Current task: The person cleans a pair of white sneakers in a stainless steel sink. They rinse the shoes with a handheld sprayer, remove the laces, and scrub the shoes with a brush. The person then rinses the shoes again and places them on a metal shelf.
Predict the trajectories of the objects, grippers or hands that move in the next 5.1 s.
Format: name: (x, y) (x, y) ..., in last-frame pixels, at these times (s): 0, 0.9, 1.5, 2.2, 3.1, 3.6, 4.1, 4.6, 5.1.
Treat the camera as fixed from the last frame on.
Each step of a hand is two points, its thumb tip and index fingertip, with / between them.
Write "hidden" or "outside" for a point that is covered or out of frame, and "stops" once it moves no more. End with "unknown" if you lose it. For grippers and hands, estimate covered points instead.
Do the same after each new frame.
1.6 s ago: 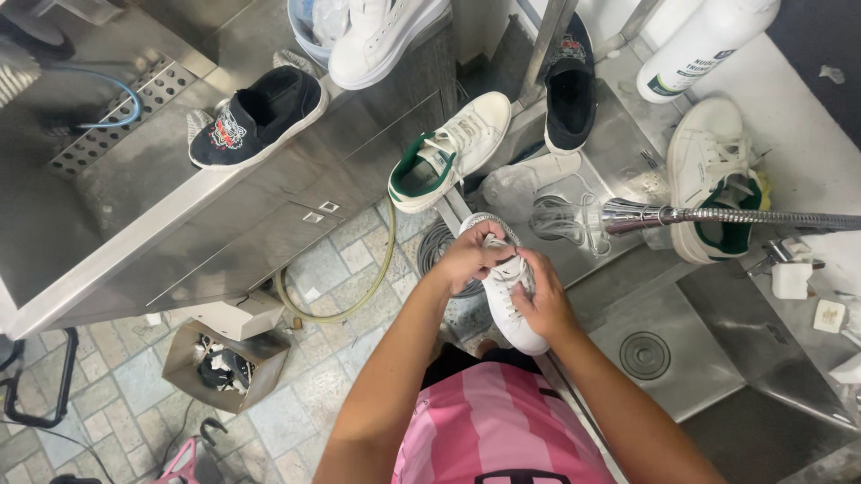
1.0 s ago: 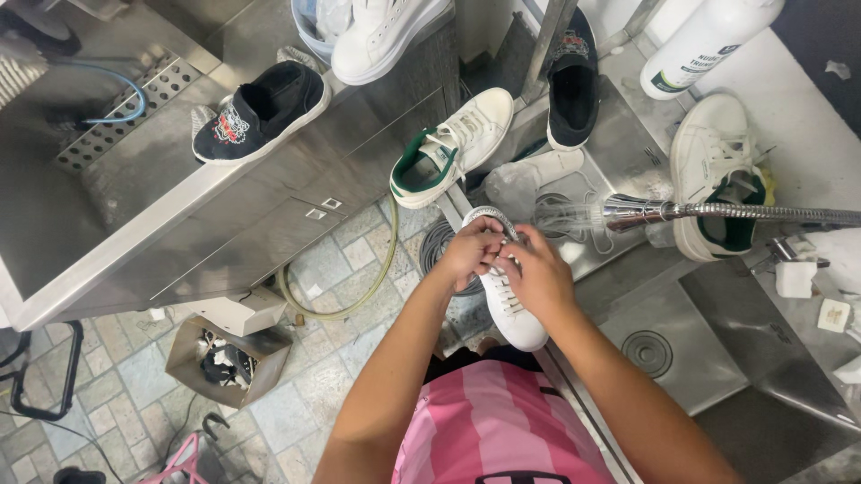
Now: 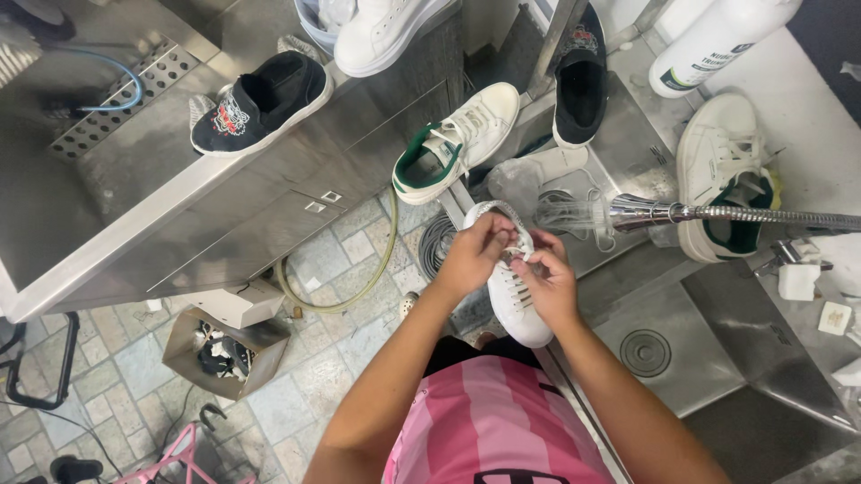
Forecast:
white shoelace: (517, 269) (504, 257) (513, 284) (511, 279) (545, 265) (533, 254) (508, 285) (509, 279) (510, 279)
left hand: (508, 235)/(509, 223) (472, 248)/(472, 240) (503, 272)/(498, 256) (491, 264)/(487, 239) (505, 287)/(505, 272) (491, 292)/(497, 282) (485, 293)/(492, 281) (503, 273)/(495, 272) (498, 276)/(498, 275)
right hand: (514, 265)/(521, 262) (511, 261)/(517, 257) (755, 269)/(777, 268) (704, 281)/(719, 279) (610, 233)/(599, 238) (579, 260)/(596, 217) (493, 298)/(513, 249) stops

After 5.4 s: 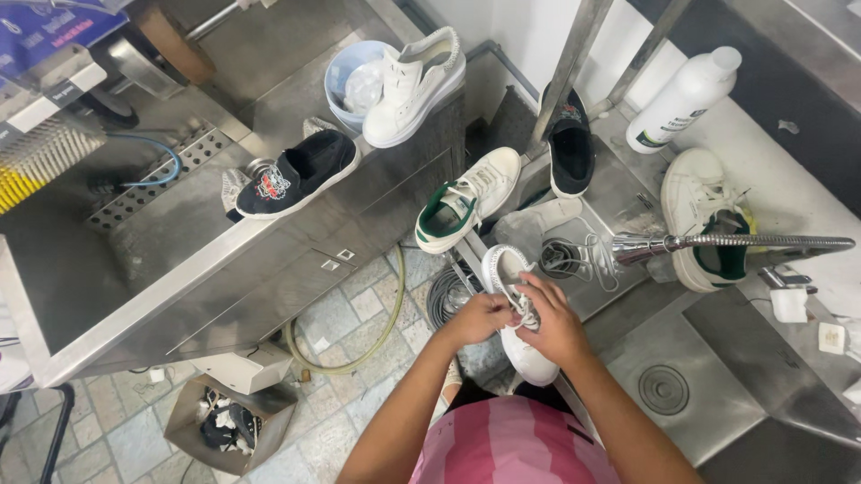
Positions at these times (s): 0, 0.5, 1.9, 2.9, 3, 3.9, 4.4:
white shoelace: (523, 309) (522, 313) (530, 298) (530, 295) (534, 292) (522, 339) (520, 322)
left hand: (513, 318)/(512, 320) (502, 305)/(508, 287) (513, 290)/(515, 284) (518, 326)/(518, 287) (517, 327)/(516, 288) (505, 331)/(508, 320) (509, 334)/(511, 298)
right hand: (519, 330)/(517, 288) (539, 306)/(527, 290) (545, 275)/(542, 261) (556, 335)/(561, 332) (562, 347)/(575, 347) (538, 367)/(525, 361) (529, 325)/(517, 315)

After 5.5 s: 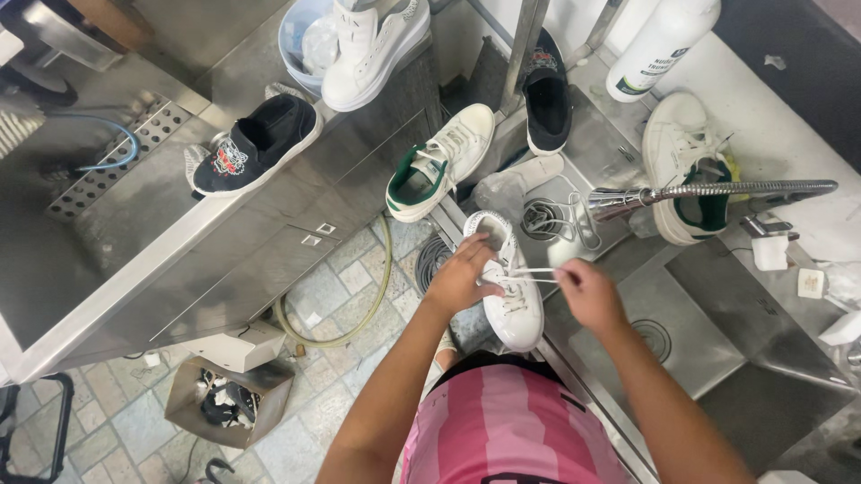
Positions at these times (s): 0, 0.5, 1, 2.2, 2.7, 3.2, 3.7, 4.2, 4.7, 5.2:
white shoelace: (521, 277) (511, 284) (515, 284) (523, 280) (499, 266) (507, 279) (509, 281) (509, 282) (511, 286) (527, 280)
left hand: (501, 295)/(494, 261) (500, 295)/(495, 260) (503, 296)/(497, 260) (518, 285)/(516, 263) (481, 269)/(479, 249) (506, 294)/(500, 256) stops
right hand: (559, 278)/(564, 279) (520, 274)/(526, 270) (532, 275)/(540, 265) (552, 267)/(548, 264) (497, 284)/(515, 280) (517, 287)/(522, 284) (512, 285)/(519, 287) (511, 289)/(521, 287) (519, 292)/(528, 294) (562, 279)/(550, 280)

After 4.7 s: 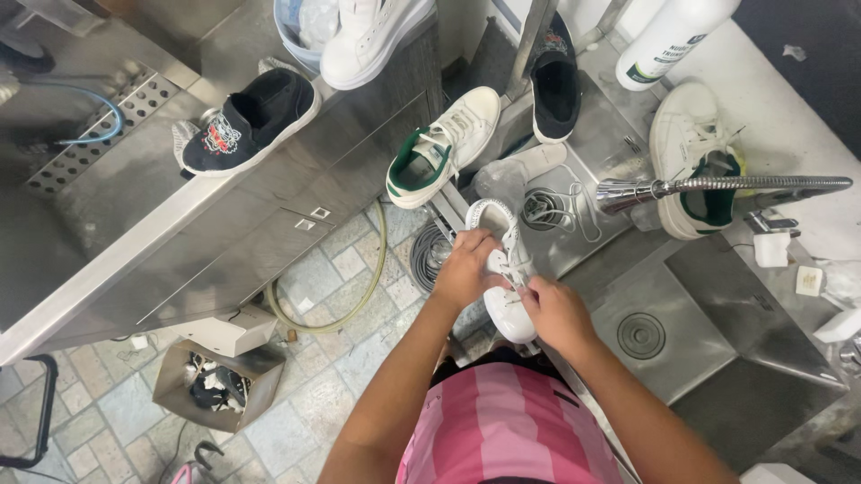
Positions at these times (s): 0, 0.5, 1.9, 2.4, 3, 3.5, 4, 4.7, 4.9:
white sneaker: (504, 272) (510, 269) (515, 270) (519, 269) (517, 287) (516, 284) (513, 284) (521, 289) (521, 286)
white shoelace: (514, 278) (530, 273) (572, 272) (620, 261) (538, 299) (474, 293) (478, 283) (525, 300) (527, 299)
left hand: (507, 286)/(500, 246) (509, 286)/(501, 246) (508, 284)/(500, 247) (508, 284)/(501, 248) (513, 328)/(515, 308) (405, 301)/(417, 302) (426, 288)/(417, 274) (527, 310)/(522, 263) (527, 309)/(520, 261)
right hand: (522, 285)/(531, 287) (566, 273)/(554, 273) (670, 261)/(670, 250) (706, 269)/(716, 258) (562, 306)/(558, 301) (537, 303)/(536, 282) (531, 302)/(528, 294) (531, 296)/(543, 293) (538, 299)/(542, 297)

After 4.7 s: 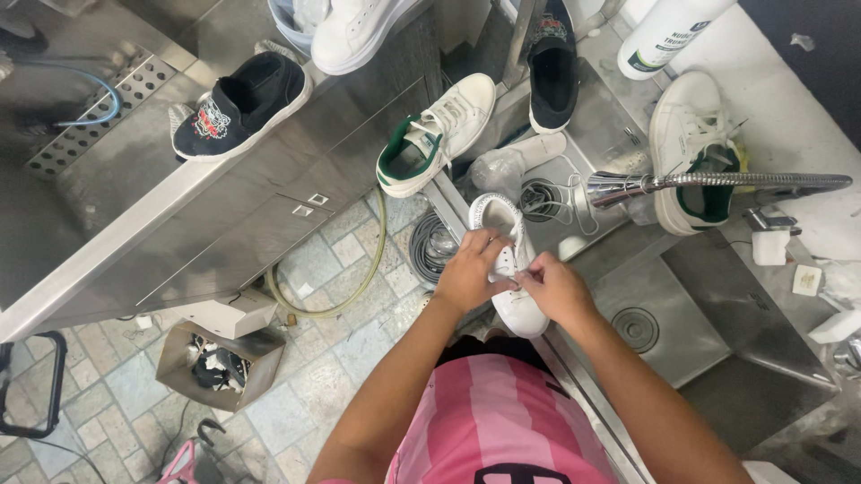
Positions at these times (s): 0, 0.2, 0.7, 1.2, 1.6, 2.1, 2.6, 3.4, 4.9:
white shoelace: (515, 280) (516, 279) (516, 282) (521, 277) (512, 273) (512, 272) (531, 266) (547, 266) (545, 217)
left hand: (514, 288)/(510, 241) (514, 288)/(509, 239) (513, 260)/(507, 247) (518, 246)/(504, 244) (516, 244)/(502, 240) (513, 240)/(500, 235) (511, 237)/(499, 231) (512, 237)/(495, 234) (520, 276)/(519, 267)
right hand: (521, 276)/(534, 274) (528, 279)/(533, 277) (517, 273)/(524, 273) (532, 273)/(541, 279) (512, 270)/(524, 264) (521, 265)/(531, 257) (558, 283)/(568, 265) (588, 276)/(596, 258) (569, 238)/(572, 226)

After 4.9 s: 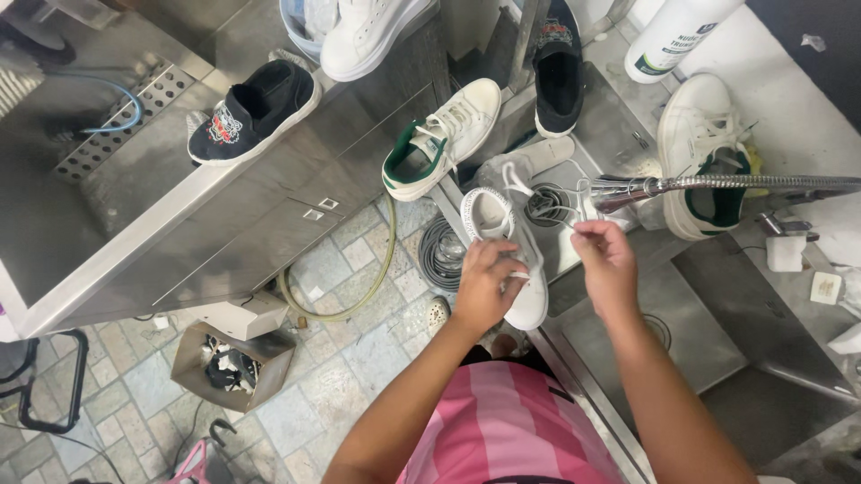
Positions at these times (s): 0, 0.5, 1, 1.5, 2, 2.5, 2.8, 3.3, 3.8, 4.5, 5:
white shoelace: (543, 222) (508, 261) (507, 261) (507, 266) (508, 258) (507, 260) (510, 268) (536, 275) (505, 263) (559, 276) (575, 264)
left hand: (519, 280)/(518, 270) (494, 290)/(499, 242) (493, 284)/(492, 237) (487, 278)/(494, 229) (495, 281)/(482, 226) (493, 282)/(482, 227) (488, 281)/(479, 227) stops
right hand: (568, 242)/(570, 230) (523, 285)/(513, 275) (517, 274)/(531, 272) (520, 285)/(528, 286) (532, 295)/(535, 293) (531, 279)/(538, 280) (566, 289)/(576, 288) (590, 281)/(594, 279) (528, 264)/(527, 262) (517, 274)/(520, 267) (626, 234)/(633, 237)

